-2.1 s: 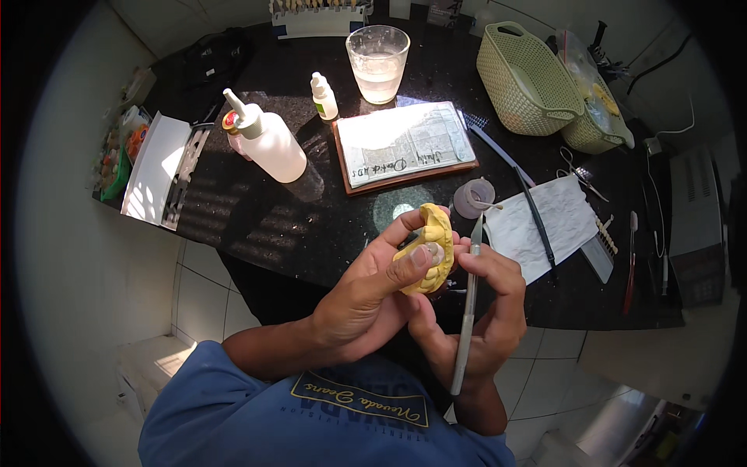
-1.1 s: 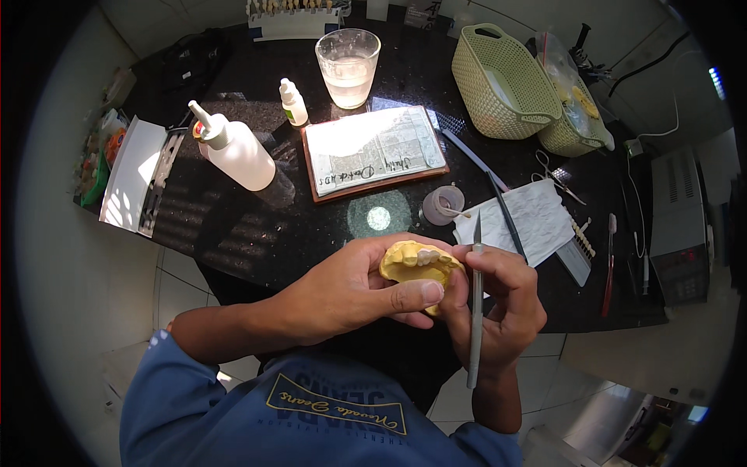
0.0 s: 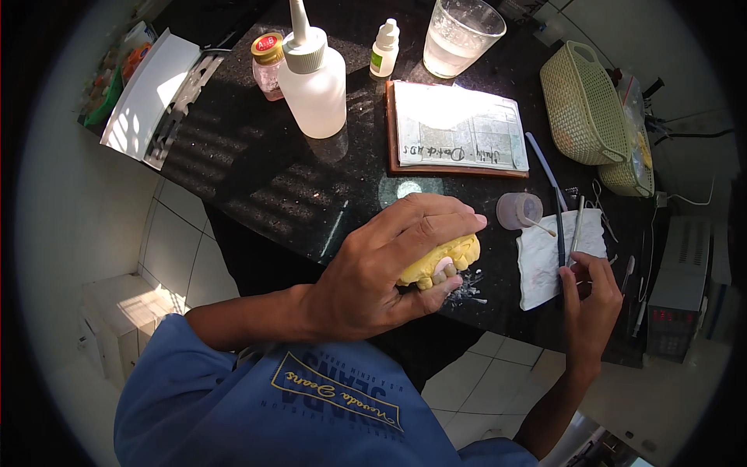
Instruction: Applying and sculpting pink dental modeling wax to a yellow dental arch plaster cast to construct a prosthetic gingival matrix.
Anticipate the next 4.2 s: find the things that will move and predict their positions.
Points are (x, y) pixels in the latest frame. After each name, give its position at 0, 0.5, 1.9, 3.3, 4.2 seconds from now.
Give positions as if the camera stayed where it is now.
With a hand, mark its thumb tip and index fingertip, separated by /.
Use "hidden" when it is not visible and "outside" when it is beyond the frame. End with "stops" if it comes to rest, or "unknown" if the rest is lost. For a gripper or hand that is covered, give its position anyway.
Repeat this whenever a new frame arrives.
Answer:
yellow dental arch cast: (441, 260) (431, 248) (422, 227) (435, 238) (435, 235)
silver metal scalpel: (577, 231) (582, 233) (558, 175) stops
black fine-tipped brush: (560, 233) (604, 238) (619, 308) (512, 331) (503, 311)
left hand: (452, 276)/(477, 223) (444, 269)/(467, 210) (430, 240)/(450, 201) (444, 245)/(454, 195) (458, 256)/(454, 199)
right hand: (572, 270)/(581, 257) (587, 264)/(589, 269) (611, 290)/(619, 285) (474, 318)/(494, 304) (462, 293)/(478, 279)

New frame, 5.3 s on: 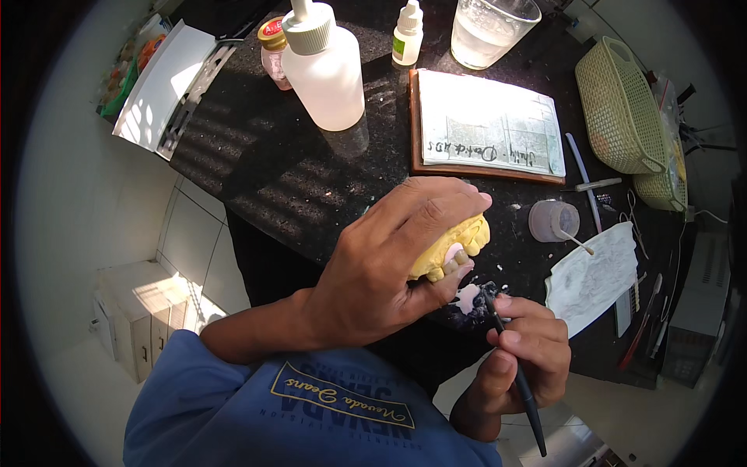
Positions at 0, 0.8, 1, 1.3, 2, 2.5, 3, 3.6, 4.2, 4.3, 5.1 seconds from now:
yellow dental arch cast: (451, 246) (447, 255) (448, 255) (447, 255) (447, 254) (447, 253) (445, 238) (473, 222) (483, 296) (475, 295) (442, 283)
black fine-tipped brush: (517, 374) (517, 352) (518, 353) (517, 351) (514, 353) (511, 357) (537, 351) (506, 349) (564, 354) (558, 353) (671, 267)
left hand: (457, 255)/(480, 200) (468, 282)/(483, 224) (467, 283)/(484, 224) (465, 281)/(483, 223) (470, 287)/(481, 222) (472, 286)/(479, 220) (466, 267)/(479, 201) (470, 250)/(459, 155) (465, 345)/(506, 235) (457, 356)/(506, 257) (437, 325)/(462, 252)
right hand: (479, 345)/(501, 331) (483, 332)/(507, 319) (479, 333)/(503, 322) (478, 331)/(500, 319) (474, 330)/(500, 319) (467, 331)/(494, 321) (522, 352)/(534, 316) (457, 293)/(505, 294) (520, 330)/(553, 328) (517, 329)/(548, 329) (680, 224)/(676, 193)

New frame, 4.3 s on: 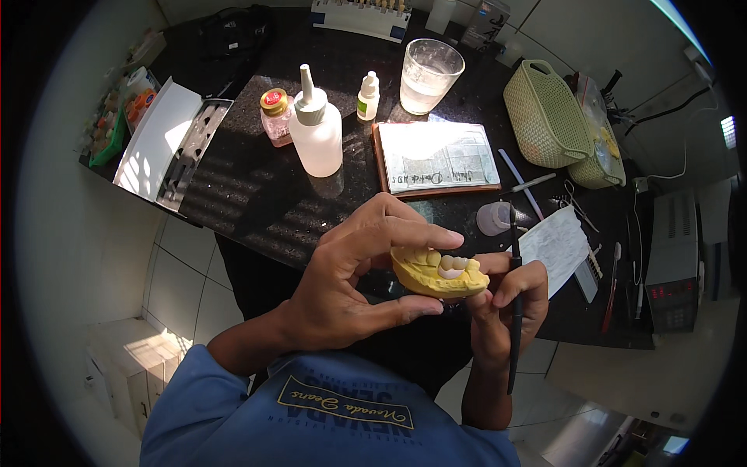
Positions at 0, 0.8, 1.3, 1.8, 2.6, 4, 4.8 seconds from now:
yellow dental arch cast: (440, 272) (416, 269) (399, 257) (386, 250) (429, 257) (425, 263) (427, 265)
black fine-tipped brush: (516, 304) (586, 219) (508, 42) (644, 225) (546, 343) (491, 335) (502, 325)
left hand: (438, 318)/(452, 238) (420, 304)/(425, 243) (406, 285)/(408, 236) (392, 278)/(390, 231) (433, 280)/(436, 236) (425, 291)/(422, 239) (431, 290)/(430, 244)
right hand: (477, 291)/(503, 289) (582, 187)/(580, 168) (476, 47)/(484, 50) (627, 193)/(632, 197) (534, 334)/(536, 317) (465, 327)/(481, 315) (486, 334)/(503, 322)

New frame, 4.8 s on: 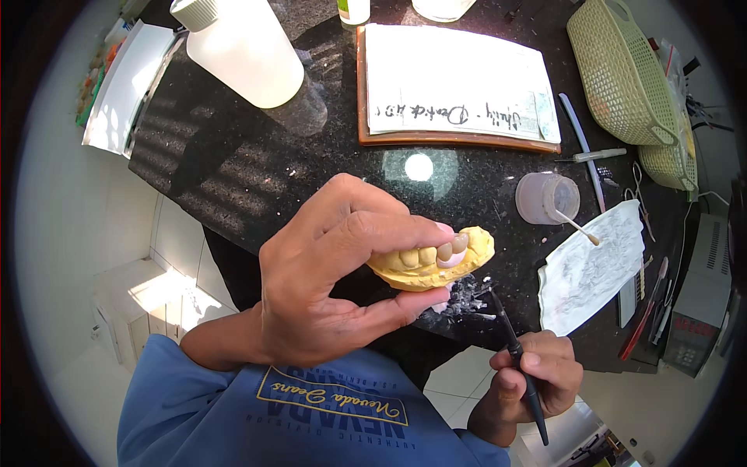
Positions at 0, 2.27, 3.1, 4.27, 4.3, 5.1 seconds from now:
black fine-tipped brush: (522, 364) (494, 360) stops
right hand: (497, 373)/(525, 359) (472, 365)/(501, 359) stops

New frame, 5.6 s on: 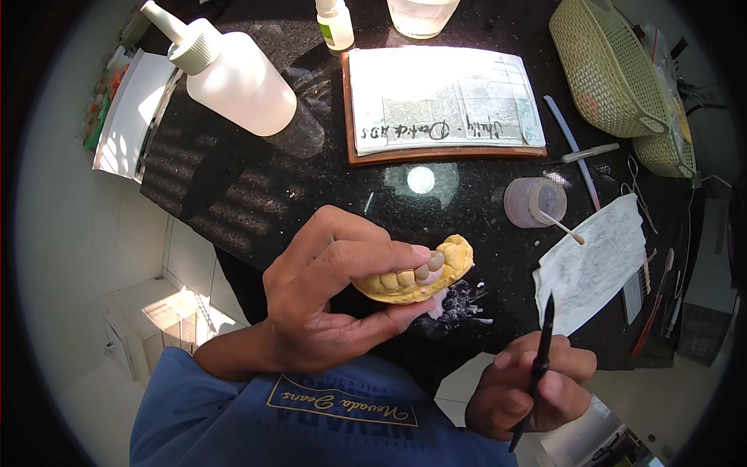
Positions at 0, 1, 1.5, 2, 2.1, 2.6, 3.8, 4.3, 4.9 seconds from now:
yellow dental arch cast: (416, 274) (385, 305) (365, 321) (372, 353) (370, 368) (363, 390) (358, 395) (354, 397) (351, 383)
silver metal scalpel: (586, 154) (586, 154) (640, 182) hidden hidden hidden hidden outside outside
black fine-tipped brush: (538, 369) (584, 247) stops
left hand: (418, 304)/(418, 256) (392, 340)/(381, 282) (381, 357)/(359, 304) (383, 385)/(376, 344) (380, 396)/(376, 359) (374, 410)/(373, 383) (373, 409)/(370, 397) (367, 406)/(366, 397) unknown
right hand: (505, 394)/(552, 367) (594, 161)/(584, 138) (629, 163)/(632, 142) (653, 450)/(668, 347) outside/(579, 406) (416, 448)/(462, 460) (404, 447)/(444, 460) (420, 447)/(431, 461) (429, 438)/(434, 455)

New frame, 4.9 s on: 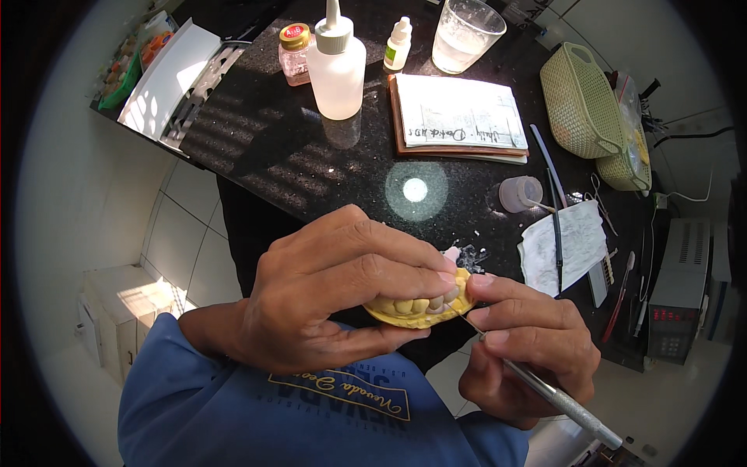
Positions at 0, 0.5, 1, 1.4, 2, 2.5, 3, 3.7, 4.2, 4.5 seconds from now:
yellow dental arch cast: (420, 290) (421, 277) (429, 265) (428, 267) (427, 268) (424, 268) (421, 266) (429, 271) (420, 310) (419, 311)
silver metal scalpel: (536, 381) (530, 377) (469, 389) (465, 389) (463, 386) (461, 386) (458, 385) (540, 376) (538, 394) (533, 400)
right hand: (474, 343)/(494, 329) (474, 359)/(524, 336) (426, 348)/(465, 344) (419, 350)/(459, 345) (420, 343)/(456, 342) (418, 346)/(456, 343) (413, 346)/(451, 342) (501, 366)/(548, 334) (483, 369)/(528, 345) (469, 361)/(502, 350)

